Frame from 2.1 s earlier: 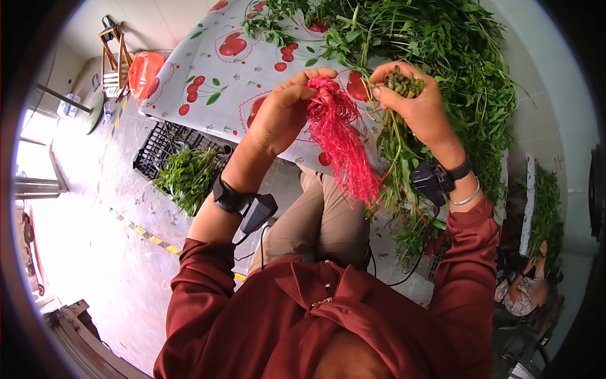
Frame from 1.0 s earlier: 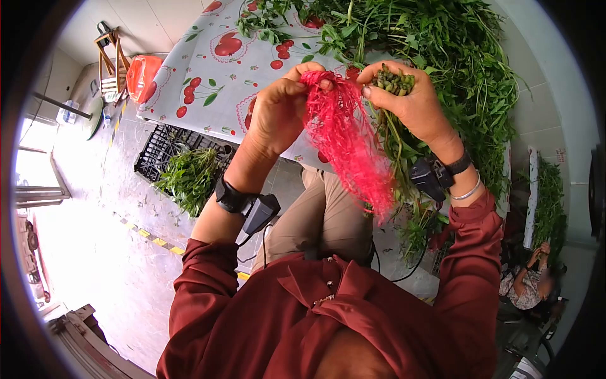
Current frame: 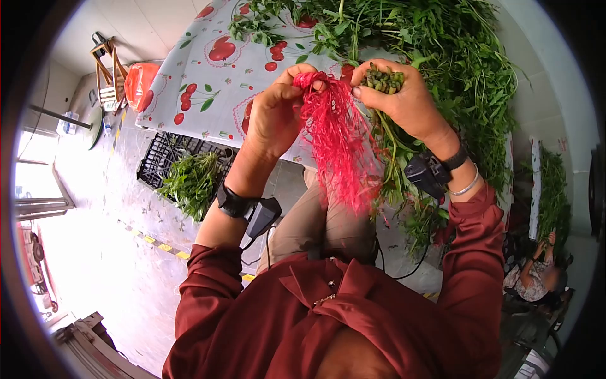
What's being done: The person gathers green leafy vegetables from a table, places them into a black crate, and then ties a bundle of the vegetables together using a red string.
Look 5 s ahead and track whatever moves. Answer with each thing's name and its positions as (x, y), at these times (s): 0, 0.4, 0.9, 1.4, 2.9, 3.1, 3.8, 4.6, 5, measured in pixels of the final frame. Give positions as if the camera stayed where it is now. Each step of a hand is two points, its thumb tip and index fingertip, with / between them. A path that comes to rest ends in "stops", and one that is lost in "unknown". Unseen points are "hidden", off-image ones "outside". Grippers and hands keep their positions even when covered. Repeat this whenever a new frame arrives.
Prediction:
bundle of red plastic strings: (335, 135) (337, 142) (334, 139) (326, 144) (344, 140) (340, 139) (340, 139) (336, 139) (337, 148)
left hand: (295, 89)/(311, 70) (292, 81)/(313, 83) (312, 83)/(319, 82) (310, 79)/(318, 79) (311, 73)/(316, 71) (309, 73)/(312, 73) (319, 78)/(319, 74) (321, 84)/(320, 81) (312, 90)/(319, 85)

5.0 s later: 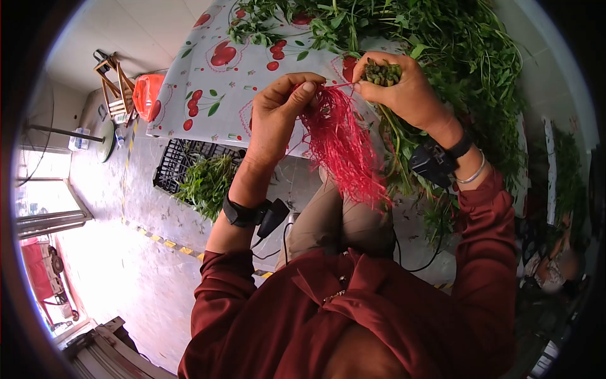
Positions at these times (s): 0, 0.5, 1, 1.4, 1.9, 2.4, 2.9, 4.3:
bundle of red plastic strings: (341, 140) (321, 151) (305, 155) (317, 154) (350, 149) (364, 104) (382, 144) (345, 121)
large bunch of leafy greens: (401, 138) (398, 145) (394, 151) (392, 150) (397, 150) (411, 151) (412, 144) (404, 140)
left hand: (310, 85)/(317, 79) (303, 118)/(306, 116) (278, 135)/(283, 129) (270, 112)/(281, 123) (322, 99)/(327, 107) (287, 126)/(296, 115) (281, 90)/(298, 96) (314, 66)/(330, 63)
right hand: (360, 86)/(359, 80) (356, 95)/(356, 87) (353, 99)/(353, 93) (354, 90)/(355, 86) (340, 104)/(335, 91) (361, 84)/(358, 76) (354, 93)/(350, 84) (350, 96)/(353, 89)

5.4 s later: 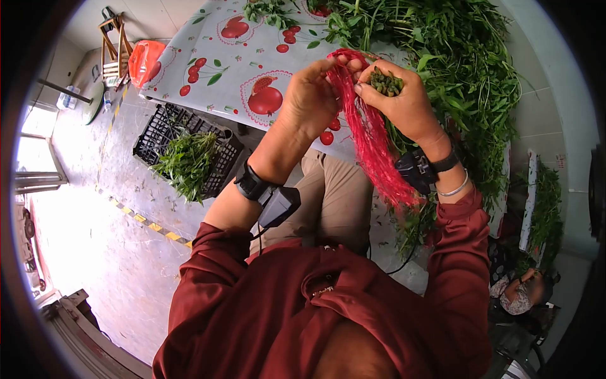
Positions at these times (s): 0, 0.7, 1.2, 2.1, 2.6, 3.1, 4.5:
bundle of red plastic strings: (365, 128) (332, 105) (232, 85) (199, 122) (187, 117) (188, 111) (177, 119)
large bunch of leafy greens: (403, 142) (396, 155) (399, 157) (407, 156) (403, 155) (402, 153) (414, 154)
left hand: (330, 56)/(344, 58) (282, 37)/(294, 36) (160, 57)/(168, 50) (153, 98)/(157, 97) (145, 91)/(150, 84) (142, 89)/(143, 86) (313, 61)/(322, 58)
right hand: (360, 87)/(367, 82) (363, 106)/(369, 101) (379, 103)/(386, 102) (399, 92)/(402, 92) (394, 93)/(399, 92) (393, 91)/(396, 90) (390, 88)/(395, 87)

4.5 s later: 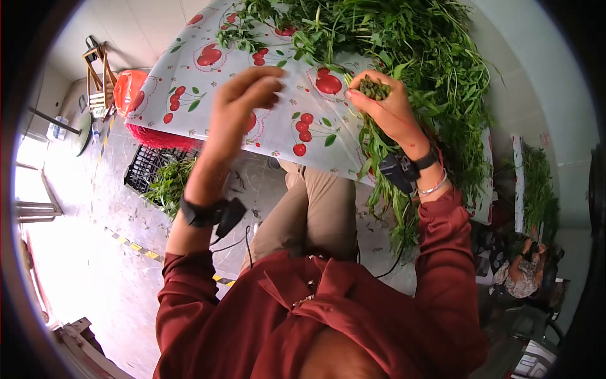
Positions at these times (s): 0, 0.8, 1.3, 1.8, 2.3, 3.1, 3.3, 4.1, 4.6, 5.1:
large bunch of leafy greens: (381, 152) (389, 157) (390, 155) (394, 149) (397, 147) (396, 144) (394, 142) (388, 143) (383, 142) (397, 137)
single red string: hidden (444, 99) hidden hidden hidden hidden hidden hidden hidden (451, 120)
few leafy green stems: hidden hidden hidden hidden hidden (182, 177) (181, 177) (172, 184) (140, 191) (167, 130)
left hand: (272, 79)/(282, 75) (408, 124)/(413, 87) (187, 172)/(195, 165) (196, 185)/(188, 177) (191, 185)/(191, 178) (196, 181)/(194, 179) (195, 180)/(193, 177) (175, 179)/(176, 177) (126, 189)/(129, 183) (128, 100)/(140, 89)
right hand: (349, 94)/(354, 91) (386, 70)/(385, 66) (407, 77)/(405, 76) (409, 75)/(411, 74) (410, 76)/(412, 79) (406, 71)/(408, 73) (403, 73)/(406, 75) (399, 72)/(399, 75) (398, 71)/(397, 74) (404, 74)/(404, 74)

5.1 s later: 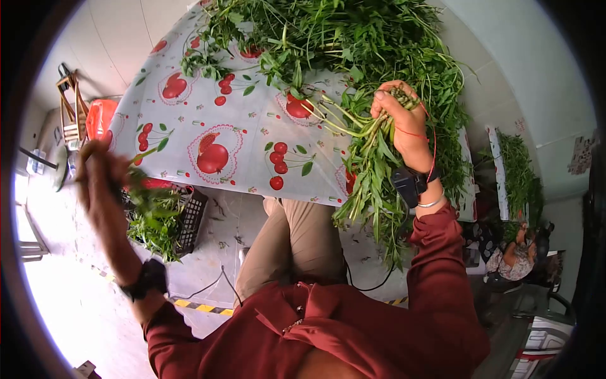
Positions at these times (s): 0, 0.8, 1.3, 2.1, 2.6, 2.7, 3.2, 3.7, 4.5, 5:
large bunch of leafy greens: (377, 161) (382, 162) (381, 166) (376, 167) (367, 158) (366, 158) (357, 156) (347, 150) (330, 183) (338, 169)
single red string: (432, 137) (448, 158) (446, 152) (449, 163) (470, 154) (473, 152) (465, 148) (424, 140) hidden hidden
few leafy green stems: (137, 182) (370, 120) hidden hidden hidden hidden hidden hidden hidden hidden
left hand: (93, 155)/(103, 139) (399, 138)/(389, 105) (397, 139)/(386, 98) (400, 146)/(394, 119) (389, 130)/(389, 109) (386, 131)/(387, 110) (369, 120)/(368, 100) (355, 107)/(352, 94) (359, 139)/(362, 116) (338, 134)/(318, 99)
right hand: (381, 94)/(380, 92) (406, 94)/(407, 88) (404, 103)/(405, 97) (402, 108)/(393, 94) (457, 88)/(436, 81) (465, 88)/(449, 93) (445, 84)/(437, 99) (385, 81)/(378, 96) (345, 116)/(333, 82) (344, 87)/(340, 74)

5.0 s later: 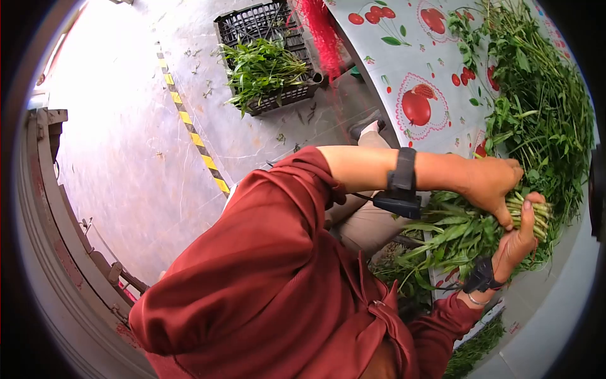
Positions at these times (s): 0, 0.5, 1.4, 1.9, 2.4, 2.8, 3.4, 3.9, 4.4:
large bunch of leafy greens: (469, 232) (473, 234) (473, 232) (476, 233) (475, 229) (477, 229) (473, 228) (477, 226) (501, 252)
few leafy green stems: hidden hidden hidden hidden (276, 68) (275, 66) (256, 55) (210, 27) (530, 232)
left hand: (502, 225)/(512, 187) (290, 90)/(297, 83) (257, 105)/(257, 100) (292, 89)/(297, 77) (289, 83)/(291, 79) (290, 79)/(290, 77) (267, 62)/(265, 59) (189, 1)/outside (546, 223)/(544, 218)
right hand: (528, 205)/(533, 194) (535, 220)/(534, 213) (533, 220)/(531, 217) (532, 221)/(529, 218) (530, 216)/(528, 215) (530, 216)/(529, 214) (530, 220)/(529, 216) (525, 222)/(530, 214) (531, 241)/(535, 239)

